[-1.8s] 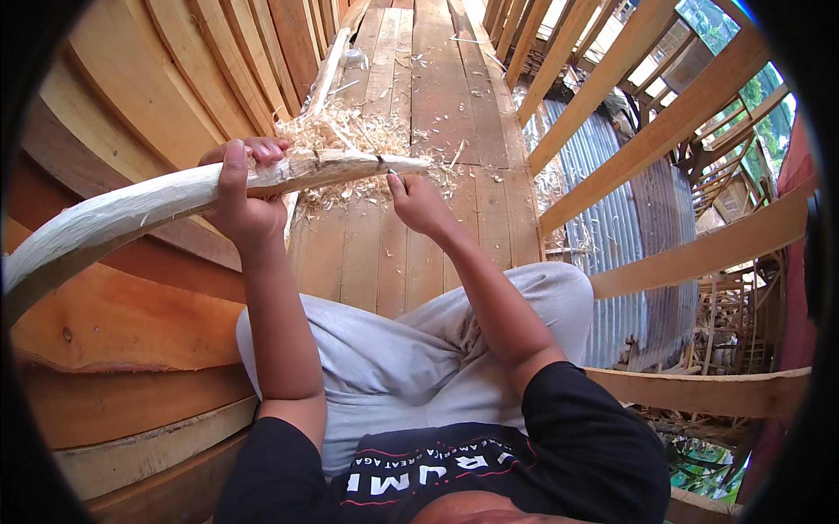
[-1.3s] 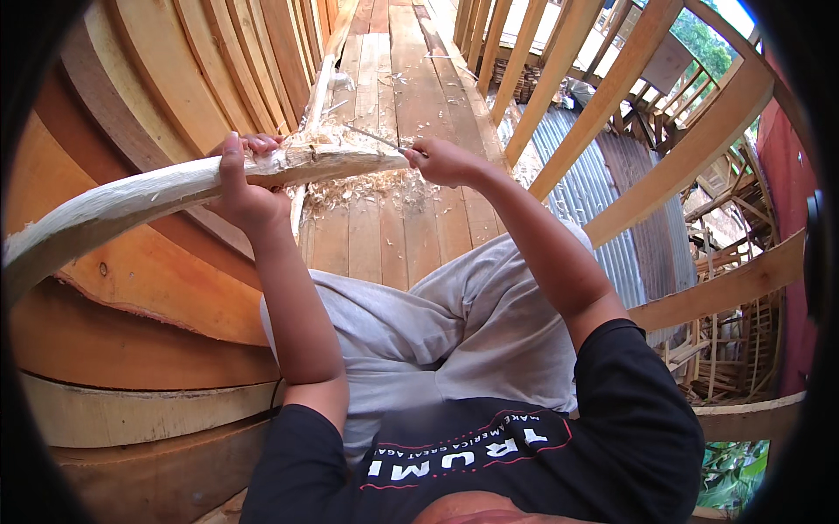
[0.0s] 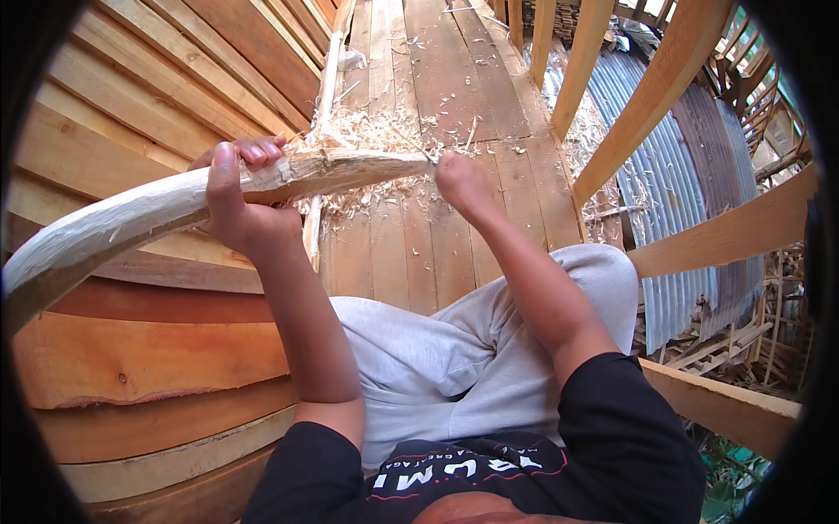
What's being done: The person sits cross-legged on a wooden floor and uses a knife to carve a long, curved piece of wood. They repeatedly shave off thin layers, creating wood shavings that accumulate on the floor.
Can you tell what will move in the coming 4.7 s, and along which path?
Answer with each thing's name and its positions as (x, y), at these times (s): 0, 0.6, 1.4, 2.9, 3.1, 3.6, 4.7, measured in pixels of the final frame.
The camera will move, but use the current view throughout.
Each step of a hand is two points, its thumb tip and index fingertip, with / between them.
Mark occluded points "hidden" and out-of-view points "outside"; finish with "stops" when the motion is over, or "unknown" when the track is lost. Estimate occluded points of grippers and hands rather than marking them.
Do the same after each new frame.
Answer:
long curved piece of wood: (203, 191) (242, 189) (227, 198) (255, 200) (253, 203) (257, 208) (245, 214)
carving knife: (419, 149) (396, 160) (377, 160) (396, 155) (391, 161) (355, 169) (367, 171)
left hand: (219, 154)/(231, 159) (191, 166)/(205, 175) (233, 186)/(216, 165) (288, 192)/(281, 181) (281, 195)/(276, 185) (288, 207)/(283, 195) (284, 205)/(278, 194)
right hand: (439, 159)/(440, 178) (419, 161)/(423, 189) (420, 166)/(424, 190) (427, 155)/(432, 182) (416, 161)/(424, 190) (396, 165)/(411, 195) (407, 169)/(424, 199)

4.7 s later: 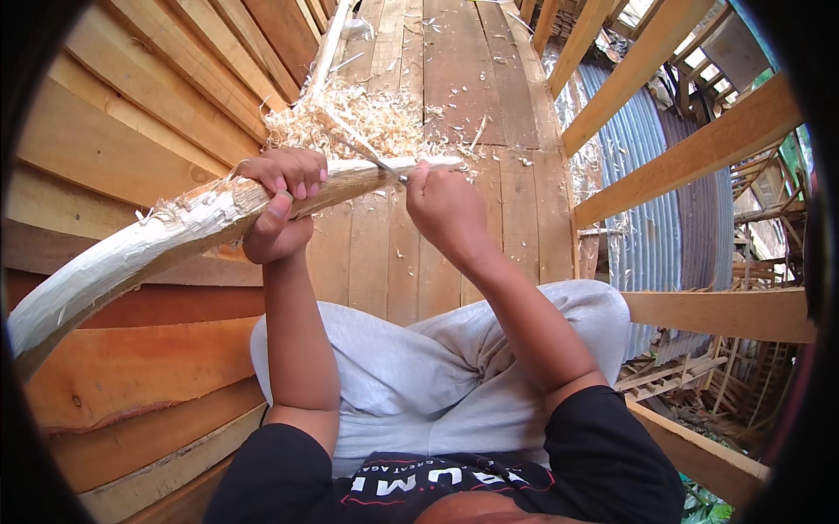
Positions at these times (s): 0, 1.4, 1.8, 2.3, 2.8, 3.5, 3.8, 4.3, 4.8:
long curved piece of wood: (229, 211) (240, 218) (229, 192) (232, 198) (229, 208) (225, 197) (240, 198) (220, 191) (227, 202)
carving knife: (372, 157) (458, 164) (412, 147) (399, 149) (366, 152) (403, 153) (467, 165) (416, 154) (420, 155)
left hand: (282, 204)/(275, 188) (315, 218)/(306, 195) (271, 183)/(266, 169) (277, 191)/(271, 176) (280, 197)/(272, 180) (265, 182)/(259, 169) (312, 195)/(302, 172) (267, 176)/(261, 164) (302, 194)/(293, 172)
right hand: (420, 166)/(429, 200) (477, 163)/(476, 183) (444, 159)/(441, 183) (435, 162)/(433, 192) (419, 157)/(421, 188) (434, 163)/(431, 190) (484, 173)/(478, 190) (440, 159)/(438, 184) (443, 161)/(441, 183)

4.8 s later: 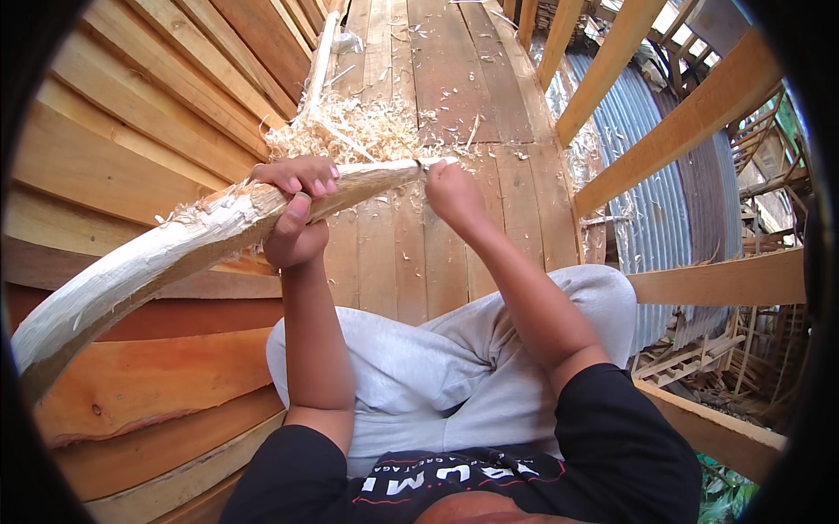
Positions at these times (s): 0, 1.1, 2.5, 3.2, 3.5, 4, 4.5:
long curved piece of wood: (233, 219) (230, 202) (226, 208) stops
carving knife: (416, 161) (405, 154) (383, 162) (385, 157) (425, 154) (397, 157) (341, 167)
left hand: (301, 206)/(291, 187) (254, 185)/(247, 177) (245, 196)/(240, 183) (244, 180)/(237, 181) (247, 173)/(238, 176) (239, 178)/(243, 185) (232, 180)/(247, 185)
right hand: (437, 164)/(439, 187) (420, 172)/(429, 191) (404, 176)/(411, 189) (400, 183)/(406, 195) (433, 180)/(439, 193) (405, 178)/(413, 195) (380, 186)/(391, 200)

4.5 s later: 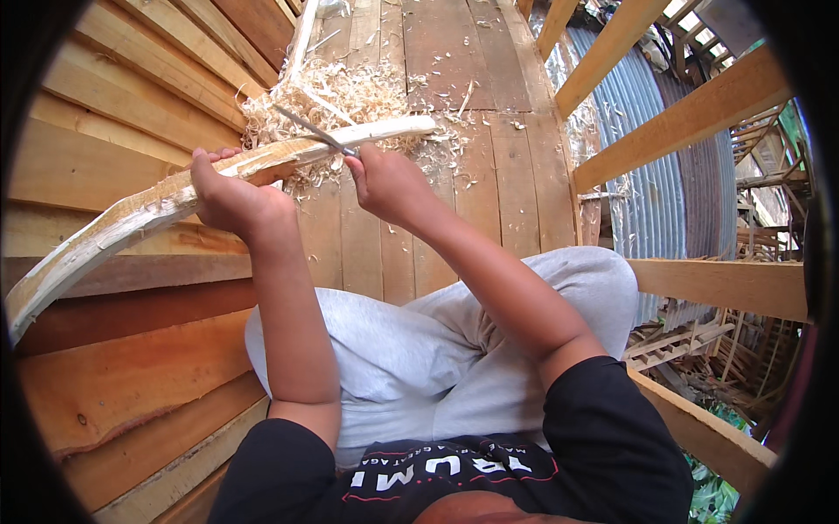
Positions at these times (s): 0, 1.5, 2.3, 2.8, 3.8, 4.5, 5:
long curved piece of wood: (194, 191) (193, 184) (173, 181) (156, 196) (147, 213) (122, 242) (114, 255)
carving knife: (323, 135) (354, 118) (540, 138) (464, 108) (471, 111) (482, 186) (506, 148)
left hand: (200, 155)/(216, 159) (210, 146)/(215, 148) (146, 157)/(145, 166) (125, 171)/(124, 180) (133, 193)/(125, 189) (115, 215)/(107, 207) (108, 230)/(96, 219)
right hand: (365, 155)/(377, 170) (380, 148)/(388, 161) (499, 154)/(518, 154) (466, 143)/(469, 134) (451, 153)/(480, 121) (430, 217)/(463, 191) (473, 171)/(506, 152)

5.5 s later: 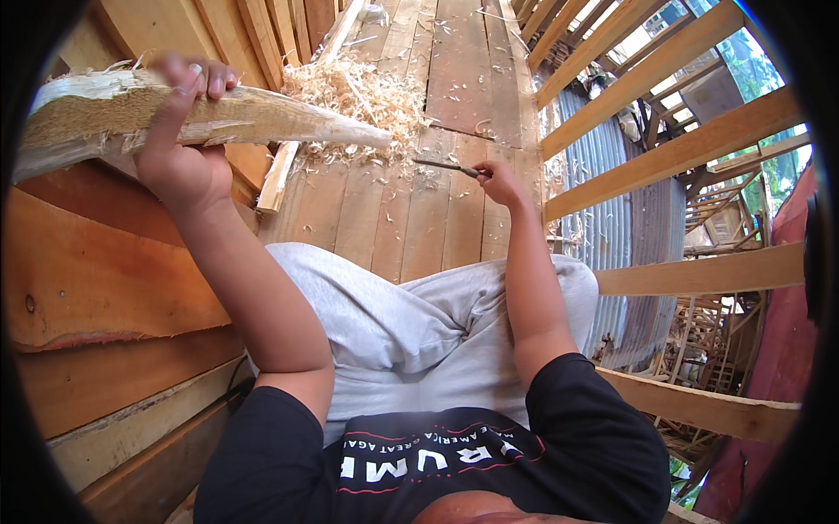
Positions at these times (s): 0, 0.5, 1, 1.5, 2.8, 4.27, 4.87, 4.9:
long curved piece of wood: (190, 113) (186, 115) (190, 113) (199, 111) hidden (213, 107) stops
carving knife: (452, 166) (446, 166) (421, 195) (456, 203) (464, 217) (442, 202) (423, 185) (429, 170)
left hand: (193, 78)/(177, 73) (179, 89)/(168, 76) (185, 85)/(176, 72) (196, 83)/(186, 69) unknown
right hand: (475, 178)/(472, 170) (471, 177)/(463, 167) (448, 193)/(438, 187) (486, 191)/(478, 186) (493, 200)/(486, 196) (473, 195)/(466, 191) (455, 187)/(449, 179) (458, 179)/(454, 170)

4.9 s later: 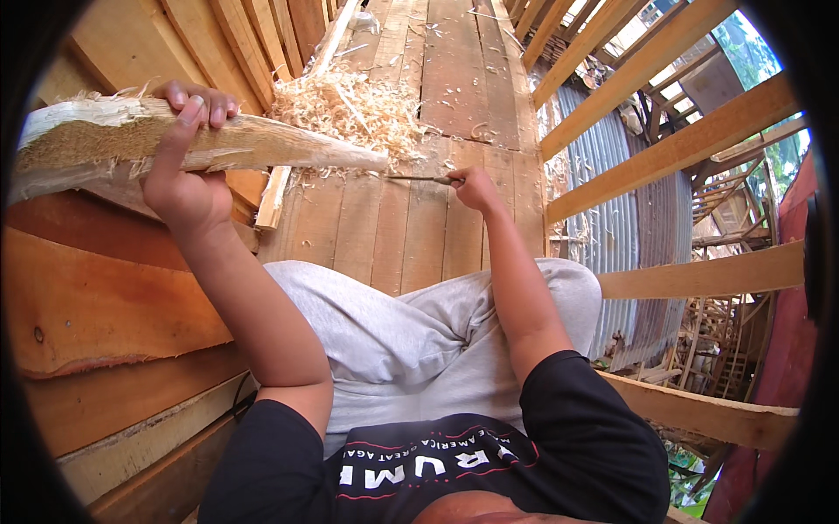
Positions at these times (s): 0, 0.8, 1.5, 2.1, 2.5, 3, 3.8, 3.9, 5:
long curved piece of wood: (190, 140) (189, 139) (199, 132) (208, 126) (217, 121) (235, 104) (212, 106) (215, 114) (217, 104)
carving knife: (425, 178) (485, 147) (468, 136) (431, 139) (382, 156) (384, 159) (357, 150) (343, 145) (371, 151)
right hand: (455, 185)/(450, 176) (508, 168)/(508, 165) (465, 168)/(469, 153) (436, 163)/(441, 173) (387, 185)/(396, 193) (389, 174)/(388, 192) (394, 165)/(386, 192) (385, 155)/(380, 187) (401, 171)/(395, 193)

